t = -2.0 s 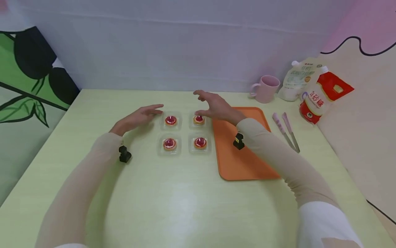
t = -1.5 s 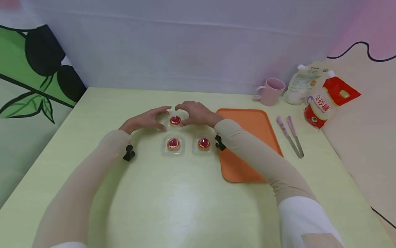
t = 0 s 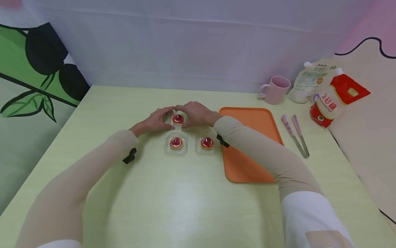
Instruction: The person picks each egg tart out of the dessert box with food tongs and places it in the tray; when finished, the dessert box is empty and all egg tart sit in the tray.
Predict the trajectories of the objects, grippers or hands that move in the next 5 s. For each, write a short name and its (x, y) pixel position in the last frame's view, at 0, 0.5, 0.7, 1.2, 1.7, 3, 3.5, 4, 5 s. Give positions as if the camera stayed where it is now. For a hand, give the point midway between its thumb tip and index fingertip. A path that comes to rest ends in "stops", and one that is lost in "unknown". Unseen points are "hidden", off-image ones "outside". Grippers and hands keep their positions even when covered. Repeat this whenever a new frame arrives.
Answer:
clear plastic dessert box lid: (178, 118) (178, 118) (178, 118) (177, 116) (178, 112) (179, 98) (177, 91) (179, 94) (170, 87)
left hand: (170, 117) (170, 117) (170, 117) (169, 117) (169, 117) (167, 110) (164, 87) (167, 87) (157, 85)
right hand: (172, 119) (172, 118) (171, 118) (171, 118) (173, 114) (177, 94) (178, 86) (178, 86) (174, 84)

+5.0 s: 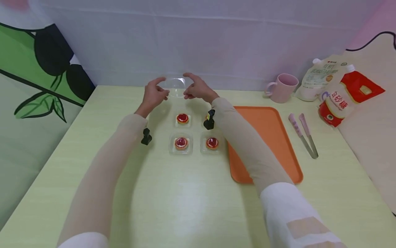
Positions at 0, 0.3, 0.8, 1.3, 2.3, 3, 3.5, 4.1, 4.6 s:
clear plastic dessert box lid: (175, 87) (174, 92) (174, 100) stops
left hand: (163, 85) (161, 89) (162, 96) (162, 98) (158, 86) (195, 109) (204, 119) stops
right hand: (179, 83) (176, 88) (176, 96) (176, 99) (190, 89) (209, 103) (211, 116) stops

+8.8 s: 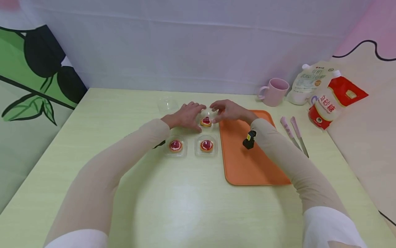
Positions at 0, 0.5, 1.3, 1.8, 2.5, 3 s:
clear plastic dessert box lid: (209, 115) (212, 112) (215, 108) (215, 103) (210, 95) (207, 87)
left hand: (199, 119) (200, 119) (198, 121) (199, 119) (201, 85) (196, 81)
right hand: (205, 115) (211, 113) (213, 109) (213, 104) (210, 90) (207, 87)

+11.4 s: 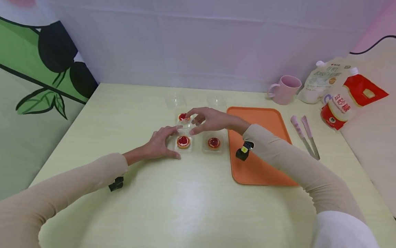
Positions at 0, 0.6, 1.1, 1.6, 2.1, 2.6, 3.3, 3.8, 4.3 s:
clear plastic dessert box lid: (187, 125) (185, 117) (182, 116) (183, 114) (177, 106) (165, 108) (153, 114) (150, 118) (151, 119)
left hand: (176, 141) (173, 129) (171, 111) (169, 107) (162, 100) (152, 105) (141, 109) (138, 113) (137, 115)
right hand: (182, 126) (184, 110) (181, 109) (180, 105) (177, 102) (167, 102) (154, 108) (152, 111) (152, 114)

